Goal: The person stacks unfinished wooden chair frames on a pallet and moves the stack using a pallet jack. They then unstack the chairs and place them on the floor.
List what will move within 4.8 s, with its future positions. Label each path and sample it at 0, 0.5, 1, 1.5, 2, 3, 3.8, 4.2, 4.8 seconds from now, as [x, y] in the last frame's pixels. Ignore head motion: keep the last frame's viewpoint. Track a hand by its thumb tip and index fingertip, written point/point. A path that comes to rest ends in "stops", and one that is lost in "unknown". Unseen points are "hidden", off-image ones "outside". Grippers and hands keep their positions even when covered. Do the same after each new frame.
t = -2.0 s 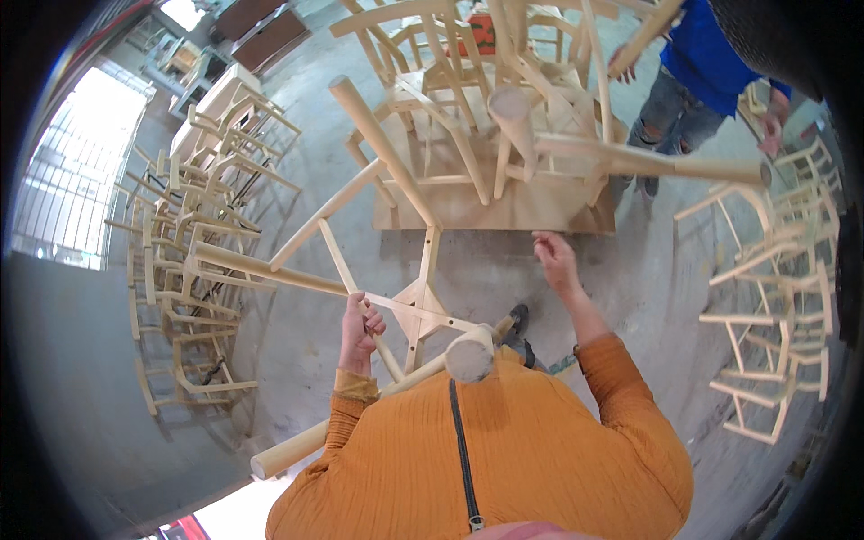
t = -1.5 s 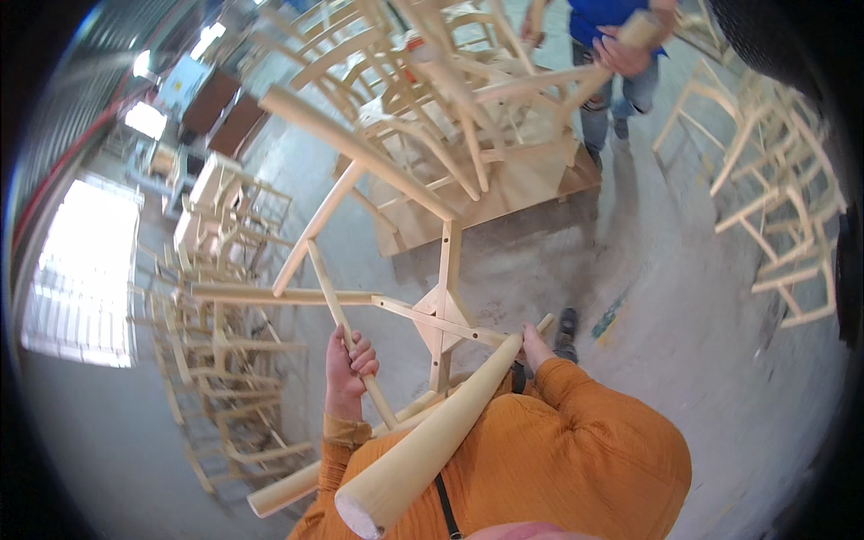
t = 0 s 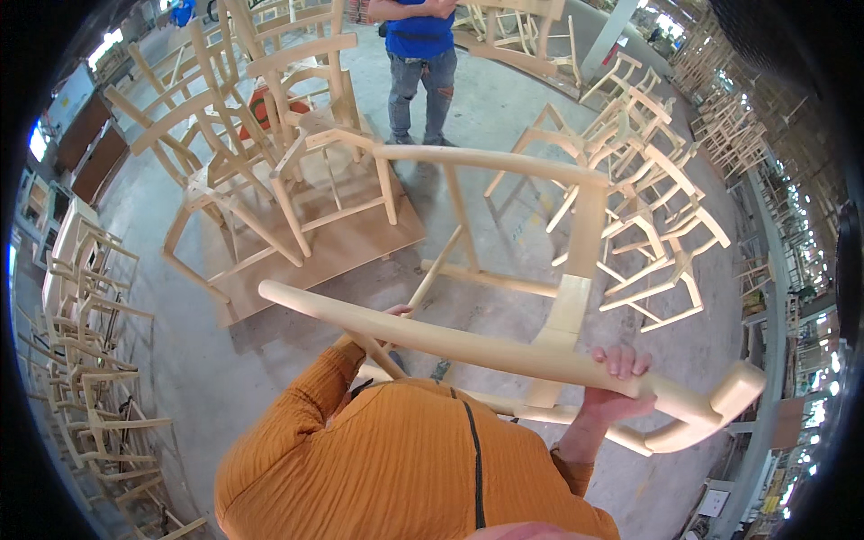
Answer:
unfinished wooden chair frame: [564, 331] [618, 275] [601, 175] [540, 88] [507, 44] [443, 8] [430, 3] [414, 9] [418, 1]
left hand: [403, 311]/[418, 312] [475, 231]/[471, 240] [488, 147]/[488, 155] [449, 88]/[454, 93] [424, 63]/[430, 66] [346, 54]/[348, 57] [363, 33]/[362, 37] outside outside
right hand: [652, 400]/[639, 375] [680, 336]/[683, 312] [666, 143]/[660, 138] [582, 40]/[575, 38] [565, 10]/[551, 5] outside outside outside [453, 0]/[444, 11]

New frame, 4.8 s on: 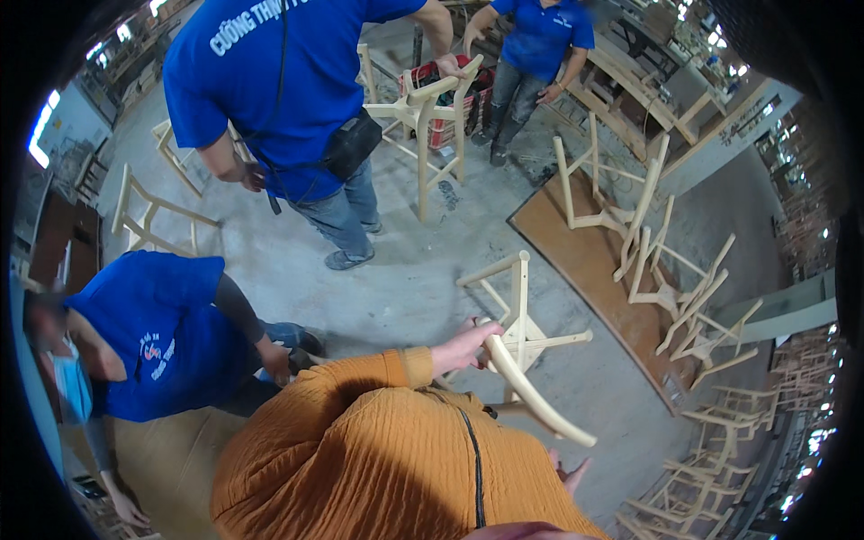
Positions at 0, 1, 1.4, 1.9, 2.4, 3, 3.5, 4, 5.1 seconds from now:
unfinished wooden chair frame: [520, 340] [461, 261] stops
orange pallet jack with green handle: [243, 459] [243, 459] [243, 459] [243, 459] [144, 485] [98, 435] [82, 430] [89, 419] [135, 414]
cardboard-topped pallet: [299, 529] [299, 529] [299, 529] [299, 529] [299, 529] [103, 473] [82, 454] [87, 443] [141, 455]
left hand: [501, 328]/[484, 322] [389, 339]/[377, 324] [359, 492]/[360, 494] [139, 499]/[135, 509] [106, 481]/[109, 493] [98, 445]/[100, 445] [71, 384]/[76, 395] [92, 374]/[96, 391] [136, 359]/[144, 369]
right hand: [588, 452]/[555, 449] [543, 286]/[540, 290] [406, 324]/[403, 317] [283, 406]/[279, 399] [320, 345]/[329, 342] [78, 410]/[92, 425] [58, 400]/[63, 406] [65, 388]/[65, 387] [56, 397]/[57, 397]

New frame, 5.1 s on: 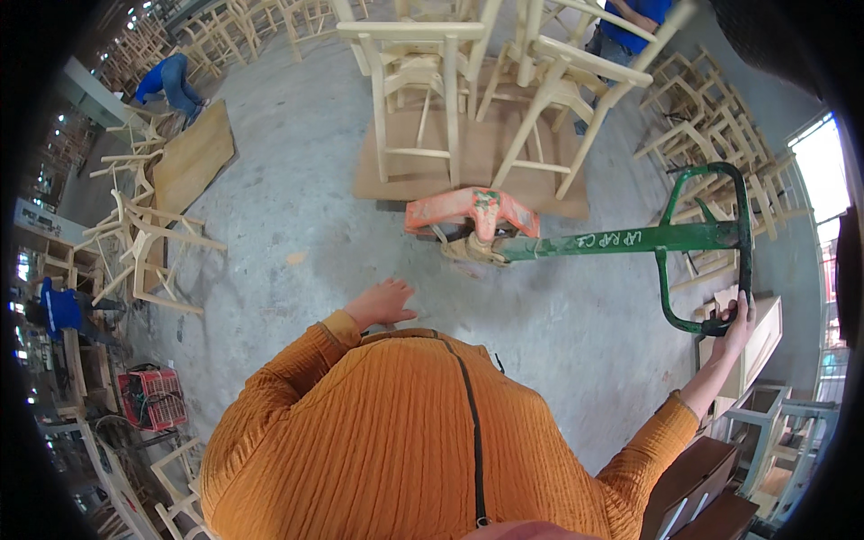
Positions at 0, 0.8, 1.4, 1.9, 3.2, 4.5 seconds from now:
orange pallet jack with green handle: [481, 229] [455, 224] [455, 224] [455, 224] [455, 224] hidden
cardboard-topped pallet: [473, 148] [449, 136] stops
unfinished wooden chair frame: hidden [446, 73] [446, 73] [446, 73] [455, 77] [361, 43]
left hand: [414, 317]/[409, 297] [267, 219]/[270, 211] [237, 193]/[234, 202] [246, 121]/[249, 126] [372, 17]/[373, 17] [287, 8]/[280, 4]
right hand: [744, 292]/[742, 293] [413, 27]/[417, 27] [320, 21]/[320, 22] [343, 36]/[343, 37] [446, 70]/[436, 75] [400, 17]/[400, 23]

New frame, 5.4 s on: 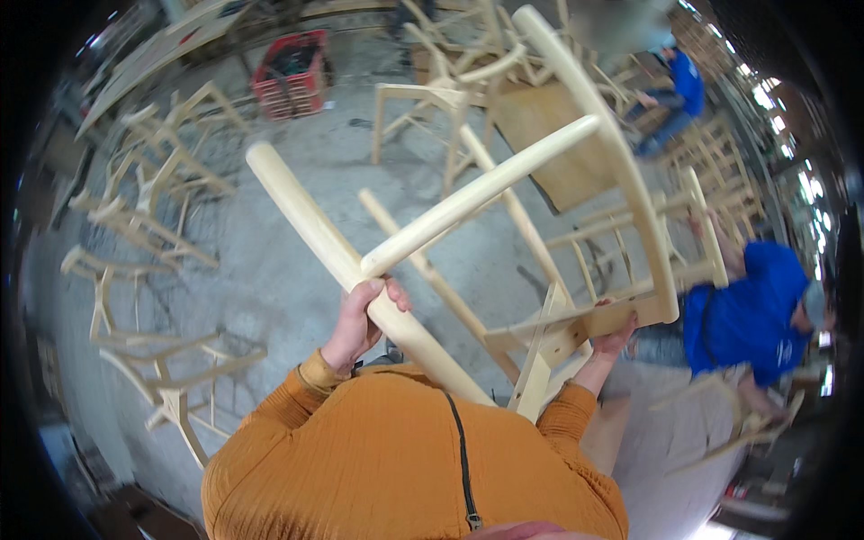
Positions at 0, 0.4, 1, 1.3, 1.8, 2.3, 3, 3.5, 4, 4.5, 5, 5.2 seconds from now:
unfinished wooden chair frame: [547, 344] [457, 329] [336, 249] [304, 222] [281, 199] [236, 191] [236, 136] [242, 121] stops
unfinished wooden chair frame: hidden hidden hidden hidden hidden hidden hidden [487, 534] outside [537, 539] outside outside
left hand: [376, 285]/[390, 284] [264, 304]/[278, 307] [262, 291]/[271, 292] [269, 300]/[294, 282] [284, 264]/[282, 231] [215, 217]/[237, 226] [203, 139]/[216, 138] [251, 230]/[252, 239] [315, 333]/[318, 325] [341, 417]/[345, 407] [402, 469]/[402, 462] [496, 519]/[497, 502]
right hand: [635, 313]/[616, 299] [510, 236]/[490, 237] [301, 178]/[316, 185] [294, 158]/[306, 163] [291, 212]/[311, 204] [241, 185]/[267, 173] [240, 180]/[249, 184] [378, 370]/[386, 375] outside outside outside outside

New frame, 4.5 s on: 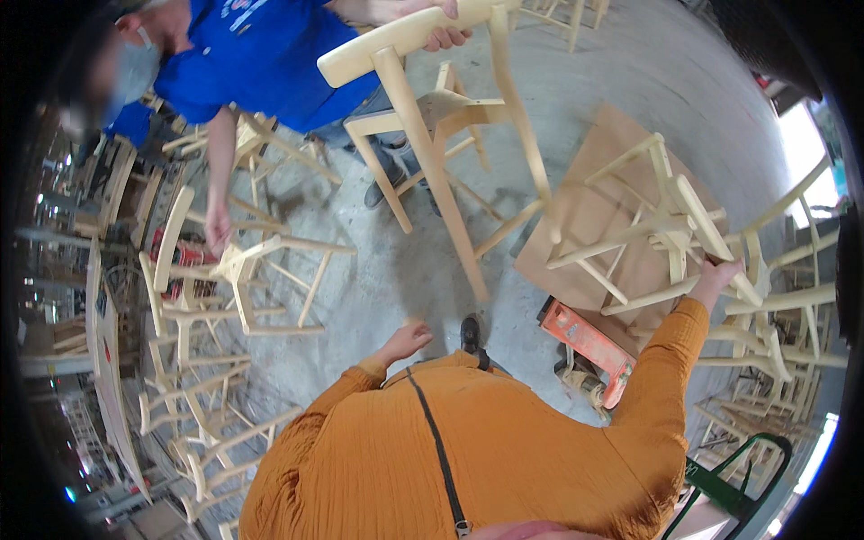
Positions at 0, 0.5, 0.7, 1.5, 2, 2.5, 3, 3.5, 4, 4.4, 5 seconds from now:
unfinished wooden chair frame: [668, 223] [675, 234] [678, 235] [655, 222] [576, 278] [447, 414] [361, 505] [321, 501] [275, 484] [223, 451] [293, 439]
left hand: [431, 336]/[428, 329] [504, 303]/[503, 302] [600, 233]/[588, 228] [653, 198]/[636, 204] [530, 277]/[532, 273] [444, 429]/[459, 414] [410, 498]/[420, 484] [379, 476]/[382, 462] [318, 458]/[322, 443] [241, 439]/[246, 424] [424, 368]/[428, 362]
right hand: [742, 256]/[729, 246] [739, 247]/[724, 240] [741, 282]/[725, 272] [754, 270]/[735, 254] [694, 210]/[672, 203] [525, 257]/[520, 247] [344, 378]/[348, 369] [316, 370]/[318, 364] [274, 371]/[273, 359] [411, 344]/[413, 337] [553, 338]/[552, 340]

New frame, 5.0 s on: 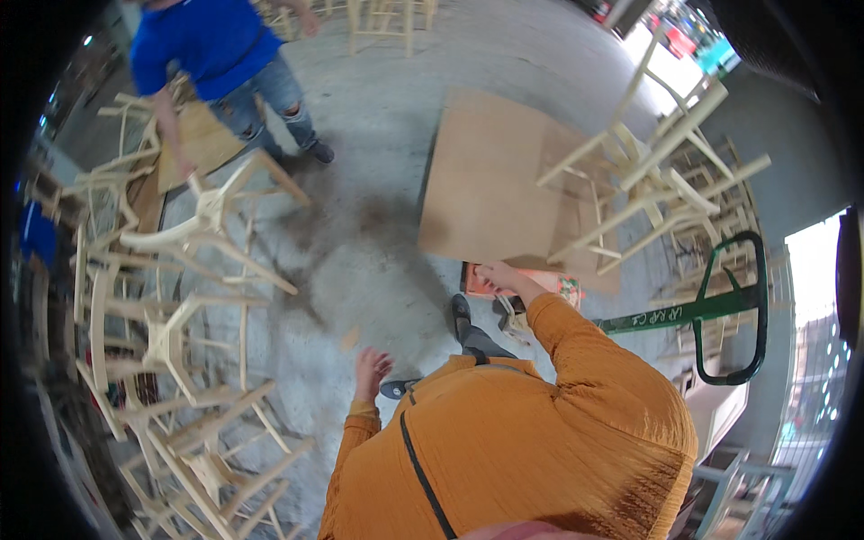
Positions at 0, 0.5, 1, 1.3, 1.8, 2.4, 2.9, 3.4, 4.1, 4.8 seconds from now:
unfinished wooden chair frame: [648, 173] [648, 173] [648, 173] [658, 172] [644, 160] [551, 119] [490, 143] [424, 201] [283, 321] [296, 295]
unfinished wooden chair frame: [645, 205] [645, 205] [650, 197] [654, 192] [652, 195] [598, 166] [540, 169] [479, 179] [347, 212] [311, 213]
left hand: [368, 350]/[371, 347] [401, 295]/[396, 298] [625, 129]/[616, 125] [703, 133]/[696, 128] [676, 126]/[669, 121] [578, 55]/[575, 54] [515, 78]/[503, 76] [387, 138]/[375, 141] [167, 367]/[155, 376] [155, 329]/[142, 355]
right hand: [478, 270]/[480, 276] [680, 203]/[672, 207] [695, 199]/[686, 196] [693, 201]/[684, 199] [695, 200]/[685, 199] [671, 182]/[656, 181] [637, 156]/[618, 155] [541, 119]/[526, 129] [358, 115]/[353, 133] [338, 210]/[335, 215]

